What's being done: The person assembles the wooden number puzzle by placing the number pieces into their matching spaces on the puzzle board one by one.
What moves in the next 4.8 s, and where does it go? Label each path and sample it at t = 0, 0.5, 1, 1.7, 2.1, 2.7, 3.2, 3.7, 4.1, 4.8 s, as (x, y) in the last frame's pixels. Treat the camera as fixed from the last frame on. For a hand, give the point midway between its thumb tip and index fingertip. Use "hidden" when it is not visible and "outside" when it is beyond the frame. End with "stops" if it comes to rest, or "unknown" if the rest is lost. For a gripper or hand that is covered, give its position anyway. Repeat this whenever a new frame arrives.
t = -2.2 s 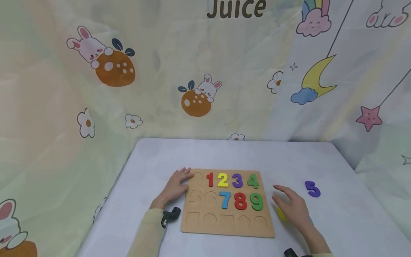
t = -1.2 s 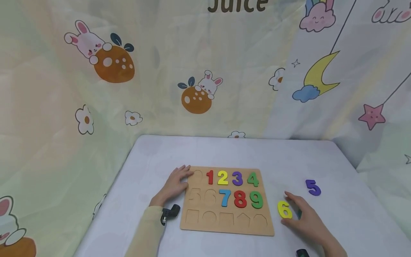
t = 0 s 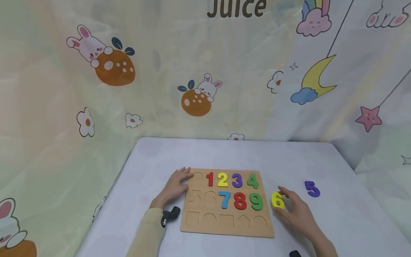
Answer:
yellow number 6 piece: (277, 200) (260, 197) (242, 197) (224, 195) (216, 196) (212, 197) stops
right hand: (278, 199) (259, 197) (241, 197) (223, 196) (214, 196) stops

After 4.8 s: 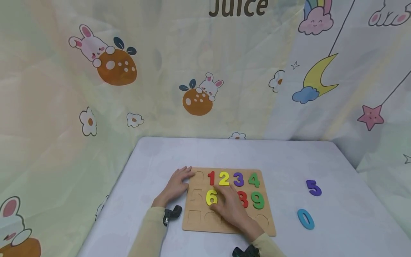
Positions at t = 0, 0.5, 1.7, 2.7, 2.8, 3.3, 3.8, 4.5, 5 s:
blue number 0 piece: (306, 219) (306, 219) (306, 219) (306, 219) (306, 219) (305, 218) (299, 216) (295, 215) (294, 212)
right hand: (213, 196) (233, 187) (284, 190) (304, 208) (304, 211) (304, 219) (298, 217) (295, 216) (294, 213)

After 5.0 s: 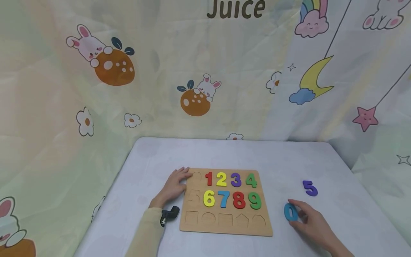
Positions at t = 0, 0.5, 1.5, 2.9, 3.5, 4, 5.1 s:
blue number 0 piece: (291, 212) (276, 198) (248, 184) (224, 177) (213, 176) (204, 176) (197, 178)
right hand: (291, 213) (277, 198) (248, 183) (224, 175) (213, 174) (203, 175) (197, 176)

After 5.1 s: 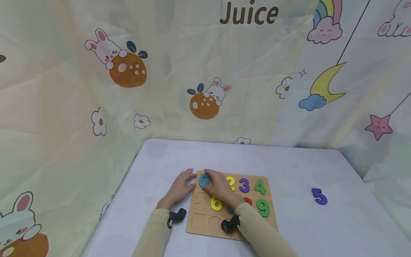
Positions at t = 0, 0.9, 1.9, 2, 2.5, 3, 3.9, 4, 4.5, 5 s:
right hand: (204, 179) (208, 178) (250, 173) (254, 173) (277, 179) (306, 184) (322, 192) (322, 193) (319, 196) (317, 195)

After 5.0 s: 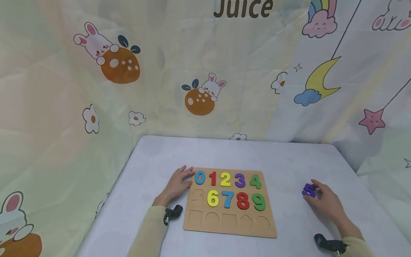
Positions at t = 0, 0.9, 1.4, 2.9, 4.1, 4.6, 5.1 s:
purple number 5 piece: (309, 190) (281, 183) (260, 179) (212, 189) (198, 197) stops
right hand: (312, 190) (282, 183) (261, 180) (210, 189) (197, 197) stops

